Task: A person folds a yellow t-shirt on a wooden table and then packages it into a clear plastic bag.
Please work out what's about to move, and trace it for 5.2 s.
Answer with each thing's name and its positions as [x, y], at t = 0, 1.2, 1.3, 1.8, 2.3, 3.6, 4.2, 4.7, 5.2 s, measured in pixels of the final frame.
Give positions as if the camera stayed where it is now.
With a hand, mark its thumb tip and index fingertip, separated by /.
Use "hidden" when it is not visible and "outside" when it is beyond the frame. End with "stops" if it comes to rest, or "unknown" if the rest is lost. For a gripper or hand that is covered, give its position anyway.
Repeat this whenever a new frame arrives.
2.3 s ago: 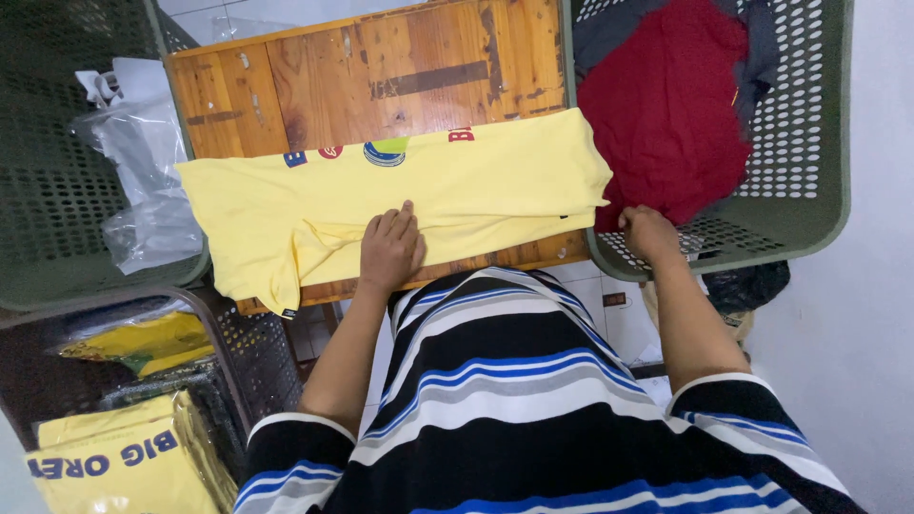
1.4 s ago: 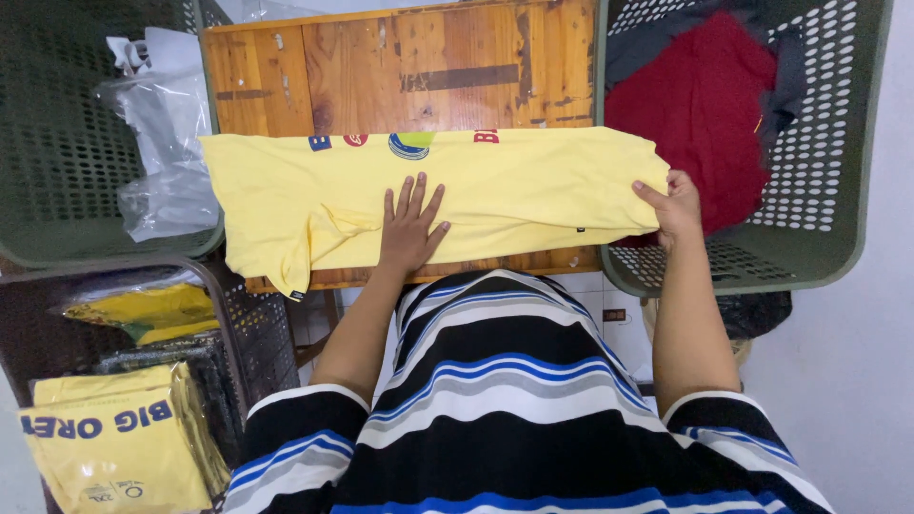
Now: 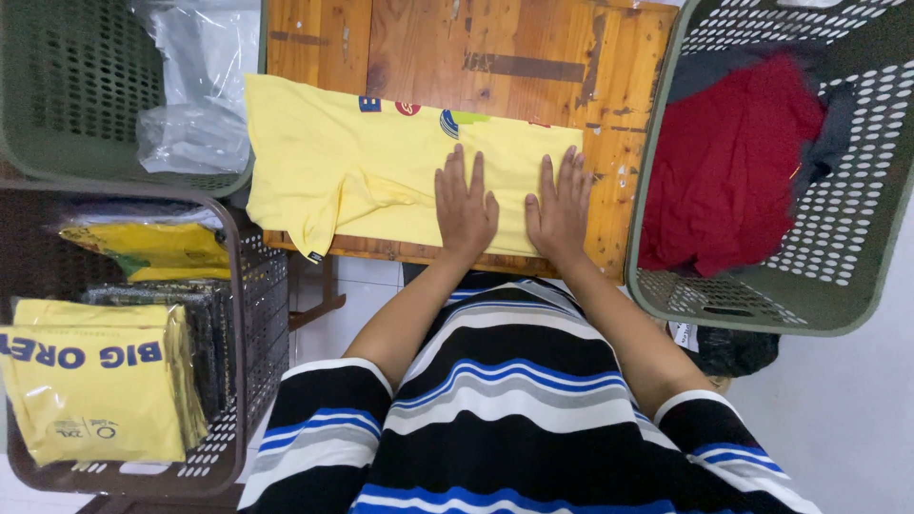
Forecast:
yellow printed t-shirt: [414, 174] [416, 168] [415, 170] [476, 172] [479, 166] [451, 157] [466, 162] [485, 168] [443, 158]
left hand: [487, 194]/[479, 153] [497, 195]/[493, 156] [497, 196]/[493, 158] [523, 213]/[532, 172] [375, 262]/[378, 227] [356, 180]/[343, 125] [360, 191]/[347, 153] [330, 191]/[307, 160] [383, 179]/[362, 140]
right hand: [528, 191]/[544, 155] [555, 191]/[597, 165] [554, 204]/[586, 188] [634, 192]/[666, 164] [438, 221]/[440, 187] [454, 178]/[481, 137] [577, 183]/[607, 158] [625, 205]/[641, 197] [570, 161]/[571, 153]

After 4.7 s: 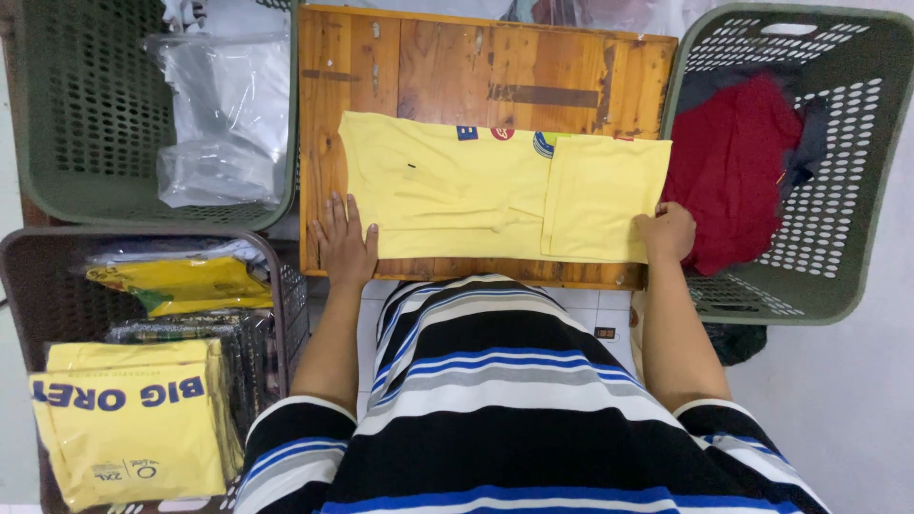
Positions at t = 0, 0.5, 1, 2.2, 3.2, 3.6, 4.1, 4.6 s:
yellow printed t-shirt: [506, 193] [489, 193] [422, 196] [417, 193] [414, 180] [417, 177] [420, 179] [417, 194]
left hand: [373, 226]/[350, 198] [436, 216]/[414, 181] [383, 190]/[378, 175] [407, 182]/[395, 146] [397, 213]/[381, 181] [410, 159]/[387, 121] [386, 205]/[379, 170] [379, 231]/[350, 226]
right hand: [641, 222]/[655, 214] [607, 191]/[605, 184] [428, 211]/[437, 180] [447, 183]/[467, 146] [446, 216]/[465, 176] [448, 164]/[480, 132] [443, 233]/[444, 192] [433, 251]/[430, 205]

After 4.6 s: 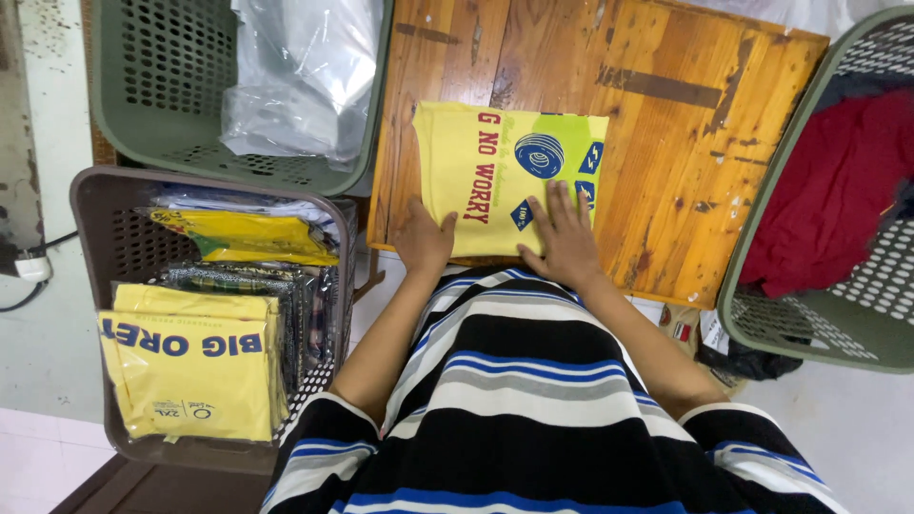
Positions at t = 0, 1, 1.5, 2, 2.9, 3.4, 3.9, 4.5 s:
yellow printed t-shirt: [507, 183] [579, 218] [599, 258] [608, 251] [556, 191] stops
left hand: [458, 215]/[426, 204] [484, 200]/[498, 206] [499, 239]/[469, 159] [495, 214]/[505, 192] [489, 200]/[482, 205] [489, 121]/[473, 121] [567, 240]/[571, 197] [632, 150]/[653, 124]
right hand: [516, 246]/[524, 199] [657, 249]/[640, 231] [727, 317]/[696, 269] [729, 281]/[710, 224] [596, 236]/[620, 207] [522, 276]/[502, 263] [590, 239]/[623, 203] [587, 264]/[623, 219]

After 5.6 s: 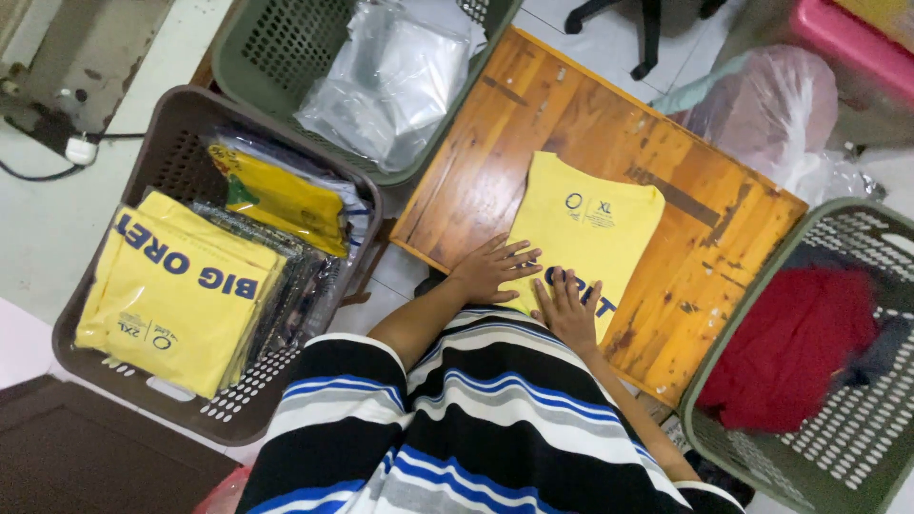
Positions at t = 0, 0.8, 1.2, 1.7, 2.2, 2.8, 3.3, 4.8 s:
clear plastic bag: hidden hidden [399, 77] [383, 71] [366, 47] [505, 172] [646, 254] [583, 239]
left hand: [519, 294]/[541, 267] [460, 228]/[457, 220] [447, 228]/[444, 222] [434, 214]/[434, 211] [454, 211]/[456, 205] [472, 245]/[488, 215] [508, 189]/[524, 186] [506, 280]/[527, 247]
right hand: [532, 311]/[536, 278] [373, 160]/[362, 138] [368, 145]/[388, 144] [343, 139]/[361, 139] [355, 139]/[348, 138] [594, 226]/[599, 179] [595, 317]/[570, 283] [552, 313]/[577, 276]

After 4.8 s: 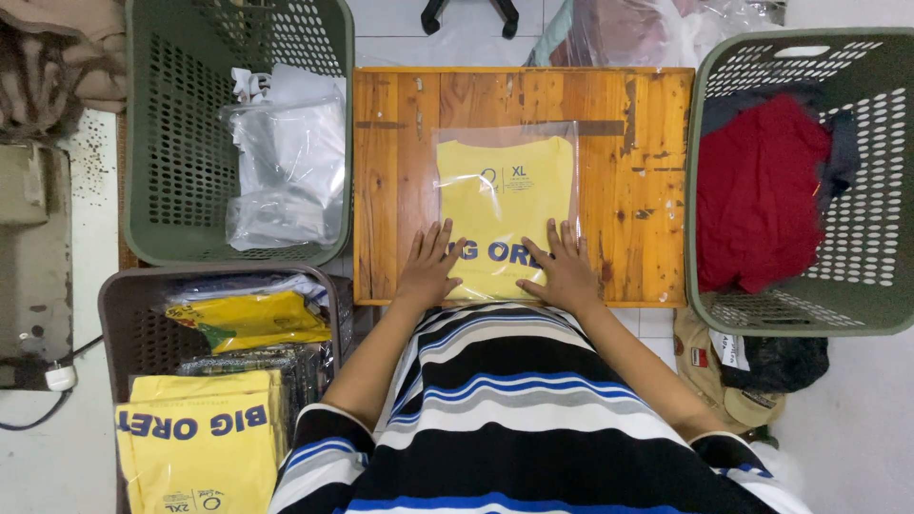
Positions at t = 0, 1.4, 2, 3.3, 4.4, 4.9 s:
yellow printed t-shirt: [506, 217] [506, 217] [506, 217] [524, 217] [600, 265] [598, 261]
clear plastic bag: [507, 207] [508, 218] [507, 215] [435, 182] [472, 177] [478, 164]
left hand: [462, 280]/[464, 240] [459, 290]/[462, 250] [460, 290]/[463, 250] [481, 258]/[488, 239] [526, 207]/[518, 202] [539, 238]/[538, 213]
right hand: [518, 284]/[522, 240] [518, 291]/[520, 252] [518, 291]/[520, 252] [569, 208]/[576, 201] [574, 232]/[552, 215] [560, 208]/[546, 188]

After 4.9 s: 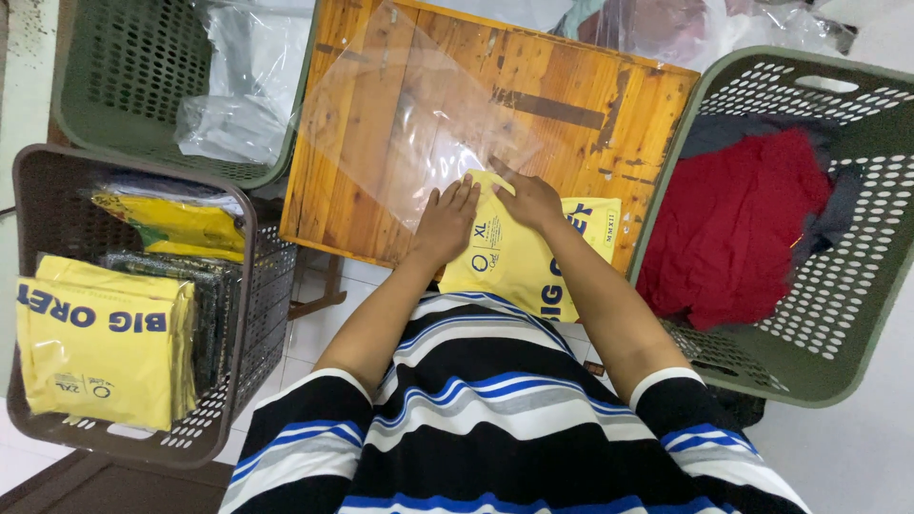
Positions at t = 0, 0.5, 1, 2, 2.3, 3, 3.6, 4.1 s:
yellow printed t-shirt: [528, 254] [529, 244] [526, 242] [535, 219] [530, 217] [517, 215] [515, 212] [502, 199]
clear plastic bag: [421, 117] [432, 108] [428, 105] [417, 130] [416, 128] [402, 132] [415, 132] [411, 121]
left hand: [470, 214]/[478, 188] [453, 228]/[447, 194] [444, 226]/[438, 201] [426, 235]/[417, 235] [425, 236]/[415, 238] [417, 233]/[410, 244] [415, 230]/[414, 230] [419, 225]/[413, 227]
right hand: [496, 188]/[490, 162] [524, 164]/[525, 161] [517, 183]/[522, 181] [447, 254]/[448, 240] [445, 248]/[448, 234] [430, 246]/[430, 228] [428, 258]/[420, 229] [425, 241]/[409, 203]

